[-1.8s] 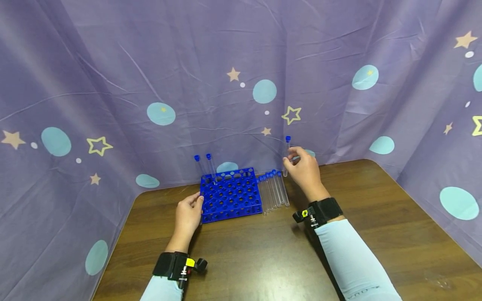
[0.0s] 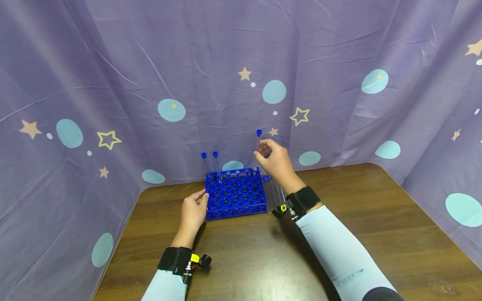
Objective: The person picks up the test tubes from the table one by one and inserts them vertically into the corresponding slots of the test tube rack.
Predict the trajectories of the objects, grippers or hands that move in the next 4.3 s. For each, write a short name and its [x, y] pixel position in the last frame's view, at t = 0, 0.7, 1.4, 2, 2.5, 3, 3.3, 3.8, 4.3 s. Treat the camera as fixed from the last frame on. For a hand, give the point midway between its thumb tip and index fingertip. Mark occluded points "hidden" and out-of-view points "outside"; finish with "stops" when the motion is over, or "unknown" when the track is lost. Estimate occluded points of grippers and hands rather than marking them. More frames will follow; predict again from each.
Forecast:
clear test tube with blue cap: [257, 150] [233, 156] [227, 160] [227, 165] stops
right hand: [250, 149] [226, 154] [220, 157] [221, 163] [222, 165] [223, 166] [228, 165] [250, 165] [274, 161]

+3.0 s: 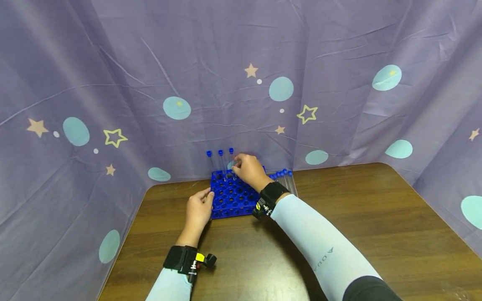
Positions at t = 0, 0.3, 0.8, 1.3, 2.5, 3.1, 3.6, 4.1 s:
right hand: [228, 164] [233, 163] [255, 164] [281, 160] [291, 177] [290, 180] [287, 181] [291, 186]

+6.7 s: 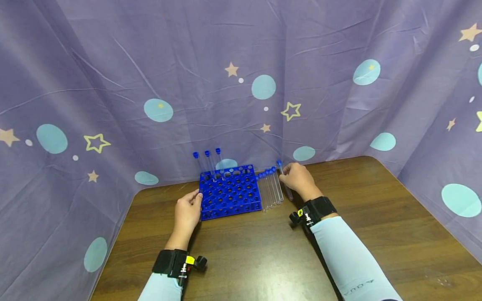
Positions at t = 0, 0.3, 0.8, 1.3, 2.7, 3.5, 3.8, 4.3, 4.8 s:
clear test tube with blue cap: [285, 181] [284, 178] [284, 174] [283, 169] [282, 163] [282, 163] [282, 163] [281, 161] [274, 161]
right hand: [277, 175] [276, 173] [276, 168] [278, 164] [277, 160] [277, 159] [276, 159] [276, 157] [268, 157]

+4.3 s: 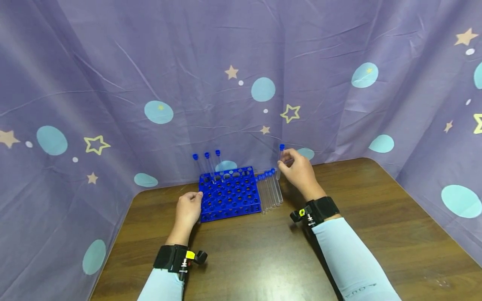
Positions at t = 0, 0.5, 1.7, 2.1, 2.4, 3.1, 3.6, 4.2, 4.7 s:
clear test tube with blue cap: [280, 162] [273, 162] [235, 155] [230, 158] [230, 161] [229, 165] stops
right hand: [275, 158] [268, 158] [228, 151] [223, 154] [223, 156] [223, 162] [224, 164] [232, 165] [254, 165]

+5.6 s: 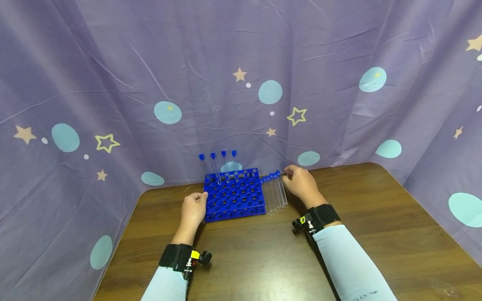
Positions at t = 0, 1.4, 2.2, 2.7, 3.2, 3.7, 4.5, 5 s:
right hand: [279, 174] [278, 182] [277, 184] [277, 184] [280, 185] stops

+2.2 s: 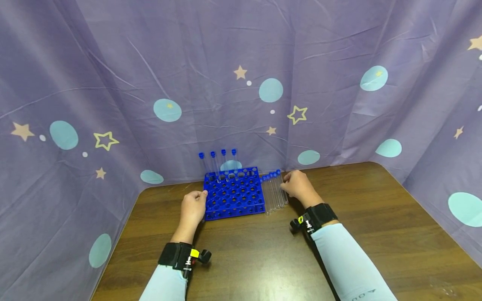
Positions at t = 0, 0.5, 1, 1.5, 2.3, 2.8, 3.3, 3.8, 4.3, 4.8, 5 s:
clear test tube with blue cap: [282, 187] [284, 186] [287, 186] [289, 186] [289, 186] [288, 184] [287, 177] [286, 173] [285, 169] stops
right hand: [277, 183] [277, 182] [280, 184] [281, 186] [283, 187] [282, 184] [281, 177] [281, 172] [280, 168] stops

